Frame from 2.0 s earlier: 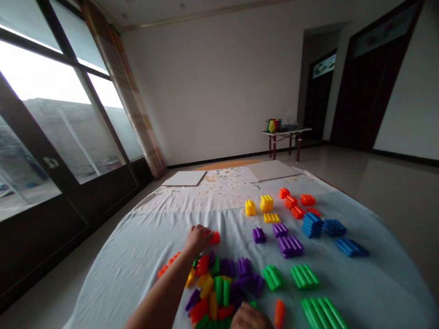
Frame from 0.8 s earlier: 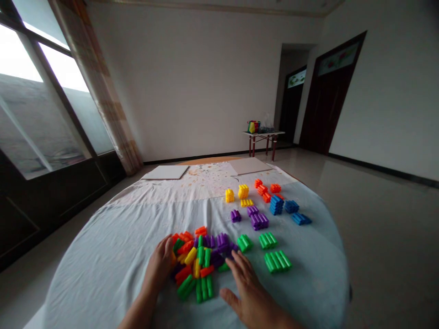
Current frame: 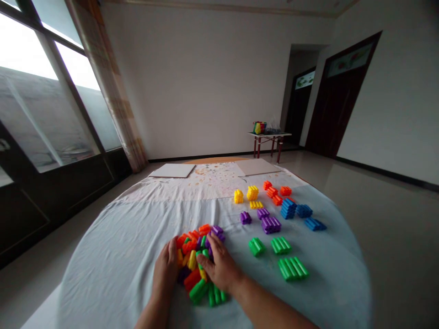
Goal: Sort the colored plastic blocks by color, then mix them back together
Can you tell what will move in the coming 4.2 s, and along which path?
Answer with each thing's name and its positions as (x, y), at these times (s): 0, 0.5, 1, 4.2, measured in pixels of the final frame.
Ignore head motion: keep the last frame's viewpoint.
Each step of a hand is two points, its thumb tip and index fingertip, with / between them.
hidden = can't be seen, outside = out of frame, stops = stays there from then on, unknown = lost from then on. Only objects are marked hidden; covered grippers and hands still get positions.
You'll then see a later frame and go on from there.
orange ridged block: (205, 229) (205, 229) (205, 228) (285, 186)
long orange block: (180, 241) (174, 252) stops
left hand: (176, 241)/(182, 239) (154, 250)/(155, 242) (159, 251)/(162, 246) (159, 248)/(161, 249)
right hand: (201, 257)/(208, 235) (210, 250)/(201, 243) (206, 243)/(201, 240) (285, 185)/(276, 179)

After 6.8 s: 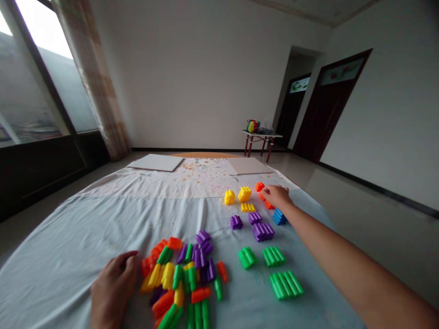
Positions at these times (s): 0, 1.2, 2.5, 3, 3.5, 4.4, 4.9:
small purple block: (203, 237) (204, 239) (237, 220) stops
purple ridged block: hidden (218, 291) (218, 291) (212, 280) (216, 278) (218, 274) (221, 273)
left hand: (132, 260)/(137, 257) (132, 262)/(138, 258) (133, 262)/(138, 258) (132, 263)/(138, 259) (138, 257)/(142, 249) (199, 284)/(203, 270) (182, 267)/(183, 256)
right hand: (263, 195)/(262, 196) (205, 244)/(201, 237) (220, 244)/(217, 236) (220, 296)/(207, 273) (224, 284)/(208, 266) (221, 282)/(212, 262) (222, 276)/(214, 262)

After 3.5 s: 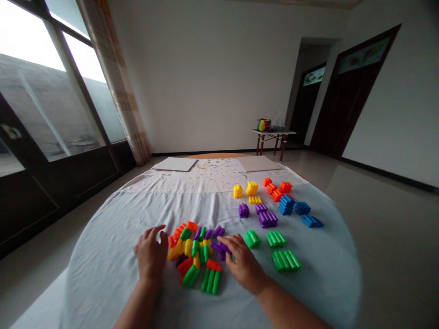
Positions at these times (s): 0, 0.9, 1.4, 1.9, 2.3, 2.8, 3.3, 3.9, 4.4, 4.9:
purple ridged block: (224, 249) (225, 245) (227, 244) (224, 258) (224, 257) (247, 211) (244, 203) stops
purple ridged block: hidden hidden hidden hidden (213, 243) (213, 243) (213, 243) (213, 243) (218, 243) (228, 248)
left hand: (165, 231)/(167, 227) (210, 250)/(214, 242) (197, 238)/(198, 232) (165, 235)/(167, 232) (164, 240)/(167, 240) stops
right hand: (230, 253)/(216, 238) (227, 251)/(220, 235) (228, 247)/(222, 236) (228, 261)/(216, 254) (233, 265)/(216, 254) (248, 219)/(245, 205) (247, 207)/(238, 199) (220, 244)/(211, 235) (219, 252)/(214, 237) (229, 256)/(224, 242)

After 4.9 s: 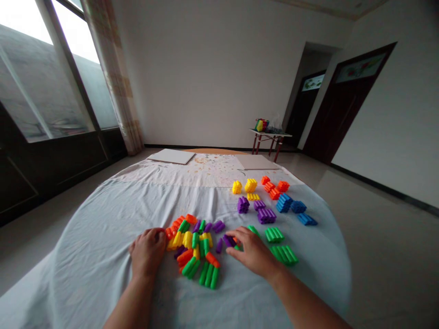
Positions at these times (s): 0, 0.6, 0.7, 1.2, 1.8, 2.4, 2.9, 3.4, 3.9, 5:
purple ridged block: (229, 241) (222, 258) (223, 258) (233, 238) (265, 207) (266, 211) stops
small purple block: (218, 227) (218, 227) (218, 227) (218, 227) (218, 227) (218, 227) (222, 224) (259, 207) (271, 208) hidden
right hand: (230, 249)/(225, 236) (223, 269)/(217, 253) (223, 270)/(218, 253) (236, 249)/(231, 232) (264, 210)/(264, 207) (231, 227)/(221, 223) (220, 230)/(220, 225) (255, 213)/(256, 204) (272, 212)/(273, 207) (249, 213)/(245, 211)

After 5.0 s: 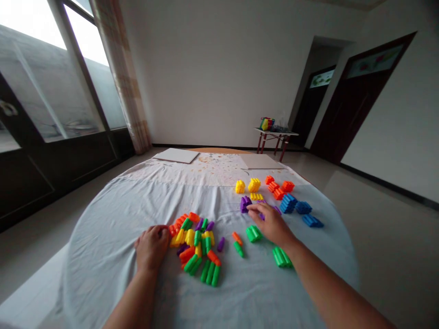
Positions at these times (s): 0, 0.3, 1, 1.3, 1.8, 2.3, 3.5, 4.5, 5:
dark purple block: (182, 249) (183, 250) (184, 252) (182, 250) (219, 215) (266, 200) (264, 204) stops
orange two-tube block: (187, 254) (185, 259) (192, 254) (195, 252) (199, 248) stops
left hand: (165, 229)/(168, 230) (165, 231)/(169, 231) (165, 231)/(169, 231) (165, 230)/(168, 230) (165, 228)/(168, 230) (165, 228)/(166, 229) (165, 229)/(168, 231) (164, 227)/(166, 226) (215, 235)/(214, 234)
right hand: (251, 212)/(247, 210) (182, 272)/(180, 255) (188, 254)/(180, 249) (184, 256)/(184, 245) (222, 224)/(219, 214) (266, 204)/(266, 198) (221, 241)/(217, 232) (219, 232)/(219, 227) (219, 237)/(218, 233)

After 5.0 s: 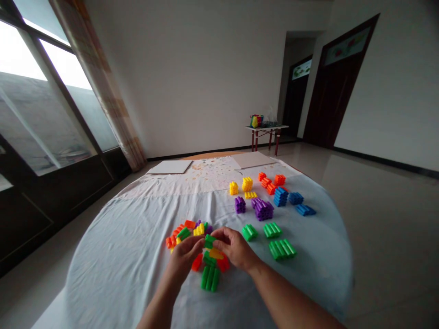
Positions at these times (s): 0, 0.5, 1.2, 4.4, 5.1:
green two-tube block: (209, 241) (202, 232) (202, 222) (219, 241) (235, 264)
yellow two-tube block: (216, 253) (216, 238) (222, 228) (242, 186) (247, 192)
left hand: (207, 241)/(209, 240) (197, 235)/(197, 231) (204, 228)/(199, 223) (215, 245)/(216, 240) (197, 232)/(200, 227)
right hand: (211, 243)/(211, 238) (216, 239)/(216, 233) (223, 231)/(221, 220) (242, 192)/(237, 188) (241, 267)/(233, 264)

